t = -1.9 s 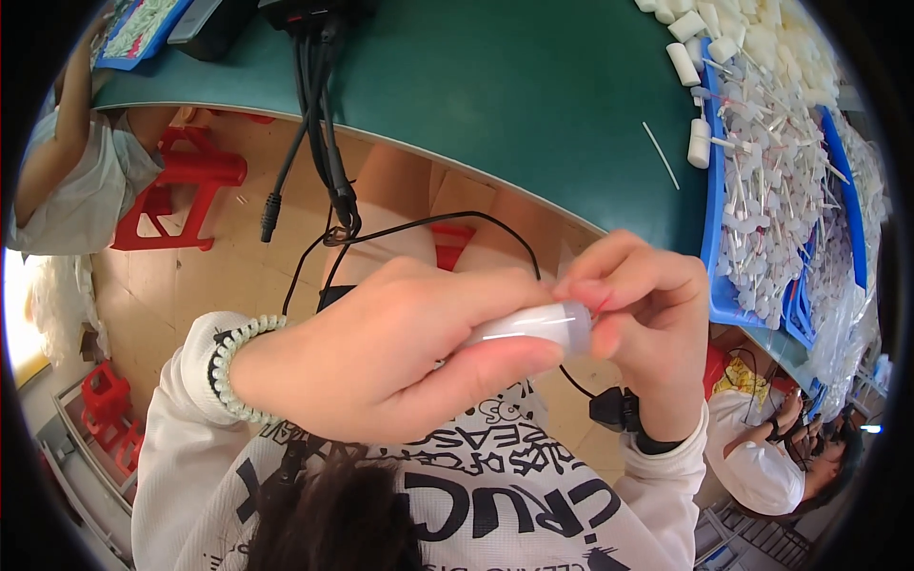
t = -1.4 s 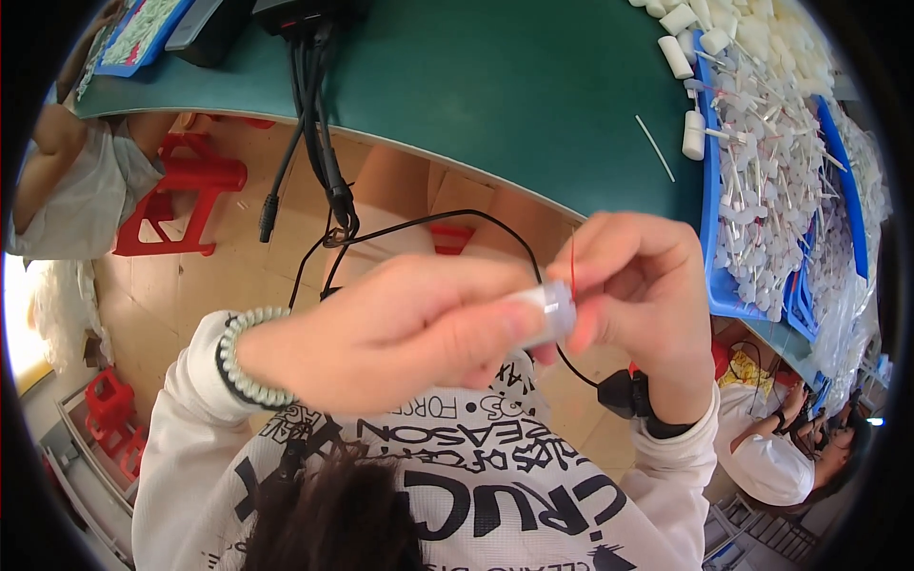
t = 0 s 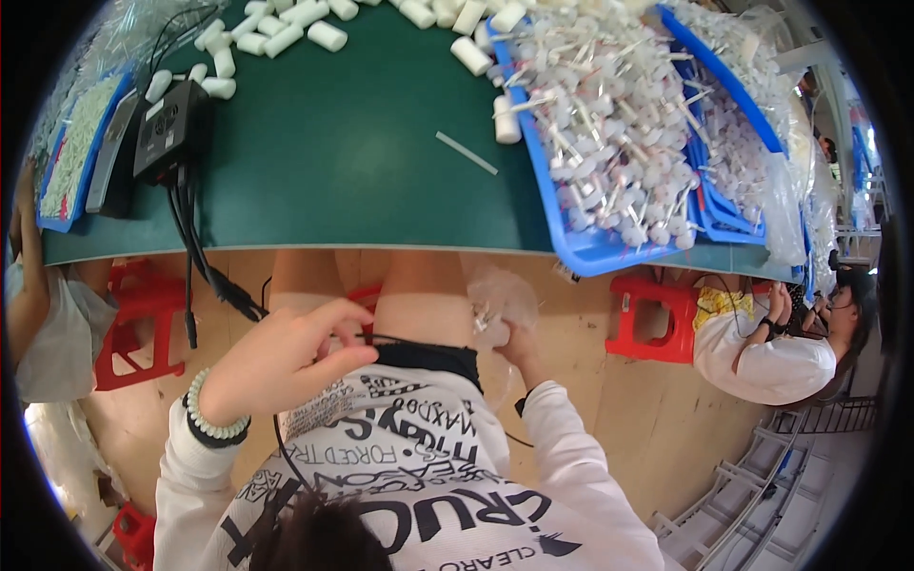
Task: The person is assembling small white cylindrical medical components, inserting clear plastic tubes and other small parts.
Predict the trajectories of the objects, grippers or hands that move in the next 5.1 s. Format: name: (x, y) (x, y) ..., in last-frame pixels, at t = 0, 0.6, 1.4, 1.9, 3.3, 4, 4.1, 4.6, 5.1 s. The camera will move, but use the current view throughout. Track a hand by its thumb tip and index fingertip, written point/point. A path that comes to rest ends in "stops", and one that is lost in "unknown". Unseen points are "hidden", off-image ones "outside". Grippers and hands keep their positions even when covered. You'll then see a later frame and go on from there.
white foam cylinder: (327, 36) (327, 36) (375, 109) (336, 239) (284, 269) (172, 234) (132, 236) (111, 293) (190, 239)
translucent cap with stem and wires: hidden hidden (629, 154) (521, 227) (342, 258) (199, 209) (152, 214) (123, 269) (173, 274)
left hand: (364, 356)/(358, 326) (295, 239)/(279, 196) (378, 112)/(395, 60) (330, 268)/(340, 178) (317, 285)/(277, 235) (205, 245)/(168, 224) (168, 244)/(123, 200) (131, 294)/(103, 273) (192, 264)/(187, 199)
right hand: (494, 340)/(500, 324) (623, 144)/(630, 141) (610, 155)/(632, 126) (476, 237)/(486, 197) (384, 235)/(365, 202) (216, 205)/(214, 161) (204, 83)/(225, 70) outside (267, 145)/(234, 85)

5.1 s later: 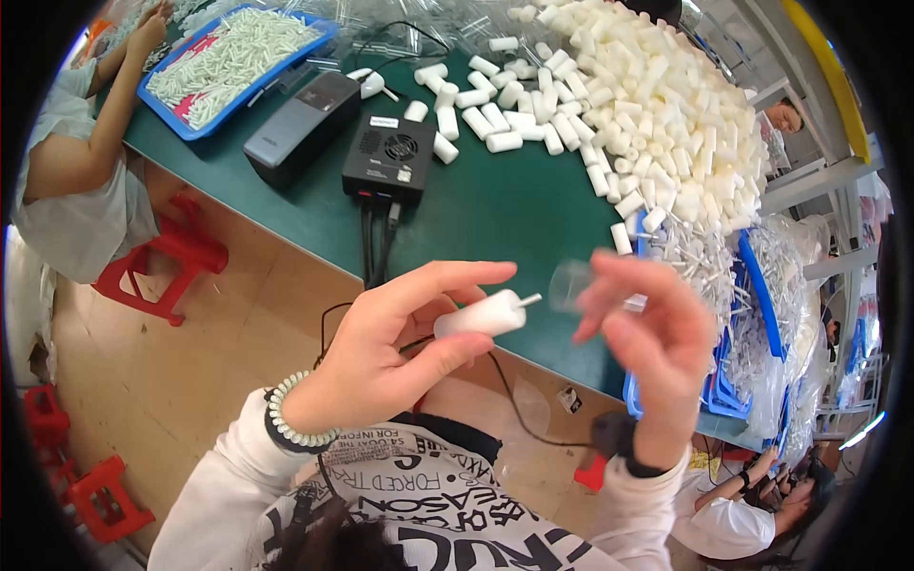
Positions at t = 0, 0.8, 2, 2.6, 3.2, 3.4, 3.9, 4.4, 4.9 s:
white foam cylinder: (486, 315) (535, 356) (534, 368) (521, 367) (537, 401) (544, 409) (546, 422) (552, 418) (542, 430)
translucent cap with stem and wires: (443, 328) hidden (542, 354) (554, 370) (554, 397) (561, 406) (557, 419) (566, 419) (557, 427)
clear plastic tube: (588, 290) (577, 363) (528, 383) (505, 365) (534, 402) (542, 410) (546, 414) (550, 419) (540, 431)
left hand: (479, 336)/(498, 284) (513, 366)/(541, 342) (525, 377)/(554, 339) (517, 393)/(534, 351) (530, 410)/(558, 387) (524, 408)/(556, 393) (513, 423)/(550, 416) (516, 427)/(546, 425) (515, 440)/(545, 418)
right hand: (607, 313)/(599, 251) (577, 383)/(578, 335) (518, 398)/(525, 362) (547, 384)/(559, 350) (540, 407)/(555, 384) (548, 416)/(562, 389) (542, 426)/(559, 408) (549, 438)/(571, 402) (542, 438)/(559, 410)

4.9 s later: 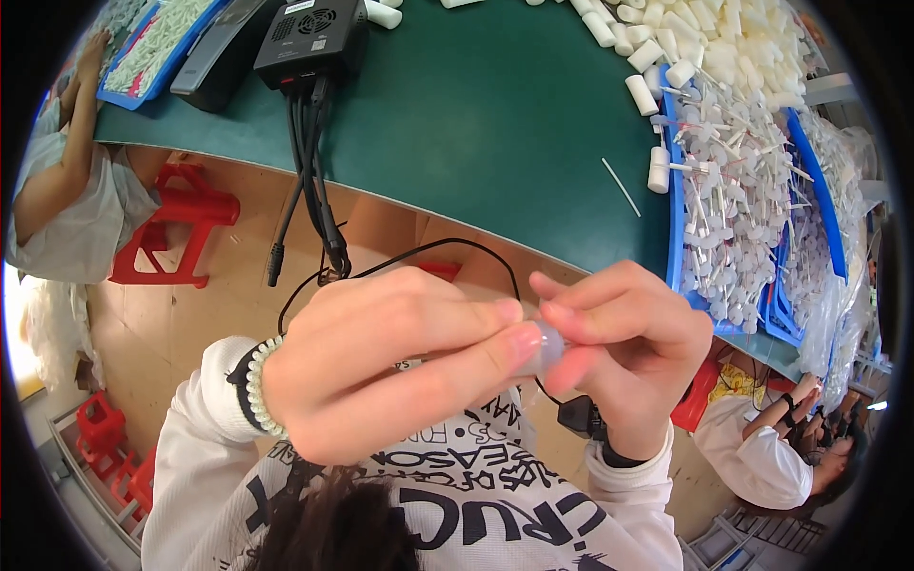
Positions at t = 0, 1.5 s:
white foam cylinder: (526, 351) (503, 338)
translucent cap with stem and wires: (550, 347) (555, 327)
clear plastic tube: (523, 353) (499, 339)
left hand: (490, 364)/(519, 332) (505, 363)/(533, 284)
right hand: (531, 362)/(550, 317) (553, 342)/(557, 312)

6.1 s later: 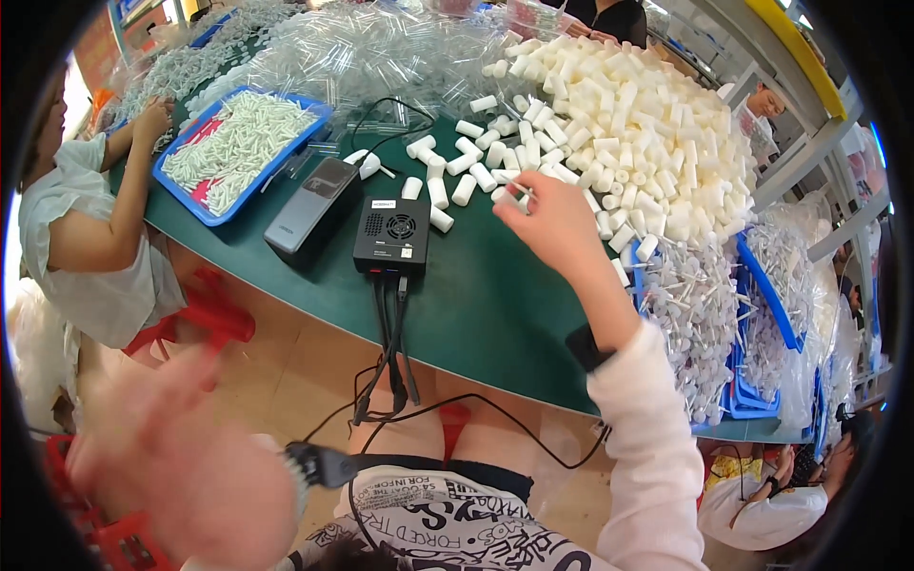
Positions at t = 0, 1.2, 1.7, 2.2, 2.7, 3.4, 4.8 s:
white foam cylinder: (508, 201) (535, 378) (533, 398) (536, 401) (493, 378) (368, 320) (542, 400)
translucent cap with stem and wires: (524, 193) (604, 391) (600, 419) (567, 407) (525, 376) hidden hidden
left hand: (220, 520)/(152, 457) (516, 394)/(536, 368) (528, 410)/(538, 389) (529, 420)/(538, 387) (487, 404)/(497, 358) (367, 349)/(371, 308) (517, 409)/(544, 374)
right hand: (519, 217)/(528, 206) (587, 399)/(588, 373) (574, 429)/(593, 406) (532, 432)/(559, 360) (500, 407)/(529, 363) (473, 117)/(485, 106) (554, 418)/(555, 382)

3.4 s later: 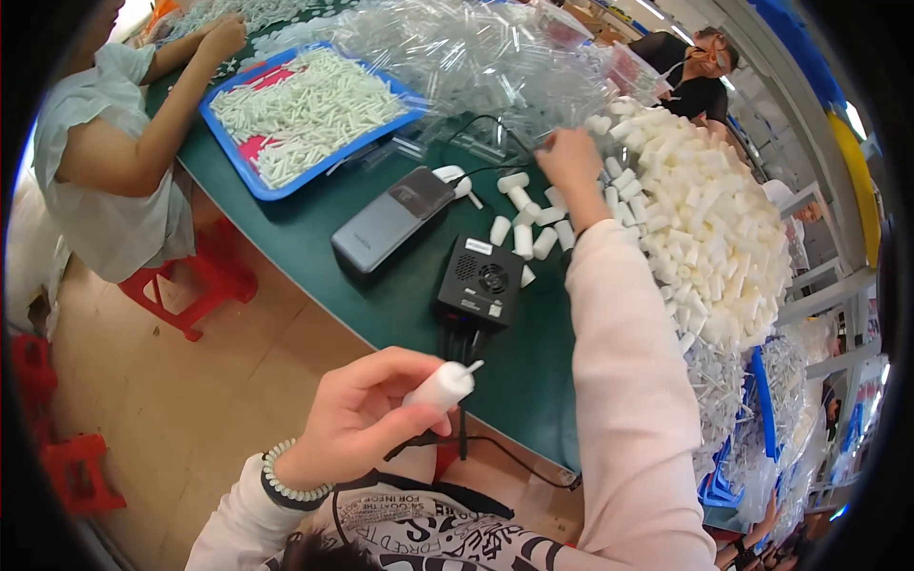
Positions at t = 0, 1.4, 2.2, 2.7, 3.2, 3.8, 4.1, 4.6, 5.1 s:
white foam cylinder: (440, 388) (574, 474) (565, 474) (573, 494) (572, 493) (567, 492) (576, 496) (563, 499) (574, 492)
translucent cap with stem and wires: hidden hidden (585, 468) (598, 499) (599, 493) (594, 490) (606, 498) (592, 496) (604, 489)
clear plastic tube: hidden (596, 478) (557, 476) (566, 494) (568, 493) (563, 493) (572, 495) (560, 499) (571, 492)
left hand: (434, 420)/(445, 376) (548, 477)/(585, 454) (565, 485)/(577, 445) (567, 507)/(583, 476) (566, 509)/(584, 475) (562, 506)/(577, 476) (583, 505)/(589, 486) (569, 511)/(580, 483) (571, 502)/(590, 474)
right hand: (547, 149)/(561, 141) (572, 485)/(583, 455) (594, 474)/(606, 445) (582, 505)/(600, 487) (585, 502)/(603, 477) (587, 498)/(598, 482) (597, 505)/(608, 483) (586, 505)/(598, 485) (596, 503)/(611, 479)

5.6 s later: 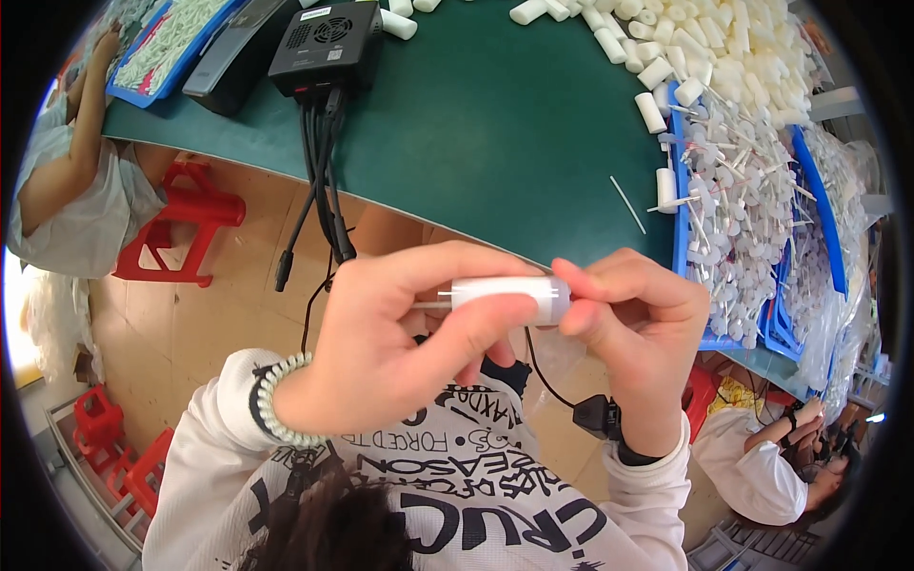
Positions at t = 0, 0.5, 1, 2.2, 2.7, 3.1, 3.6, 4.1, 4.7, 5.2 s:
white foam cylinder: (501, 298) (504, 313) (502, 304) (555, 299) (554, 364) hidden hidden hidden hidden hidden
translucent cap with stem and wires: (560, 301) (559, 311) (563, 303) (583, 295) (571, 372) hidden hidden hidden hidden hidden
clear plastic tube: (494, 298) (497, 315) (494, 305) (551, 301) (551, 363) hidden hidden hidden hidden hidden
white foam cylinder: (398, 24) (398, 24) (398, 24) (398, 24) (398, 24) (398, 24) (398, 24) (426, 4) outside (639, 262)
left hand: (516, 303)/(528, 273) (510, 349)/(521, 290) (499, 344)/(520, 292) (567, 310)/(545, 335) (539, 365)/(503, 380) (491, 330)/(482, 326) (490, 275)/(515, 229) (491, 55)/(478, 34) outside (611, 296)/(671, 226)
right hand: (554, 320)/(557, 271) (560, 329)/(558, 276) (567, 315)/(566, 276) (565, 369)/(594, 277) (559, 382)/(567, 362) (546, 372)/(555, 359) (722, 282)/(729, 268) (737, 271)/(748, 264) (772, 251)/(777, 235) (723, 351)/(787, 333)

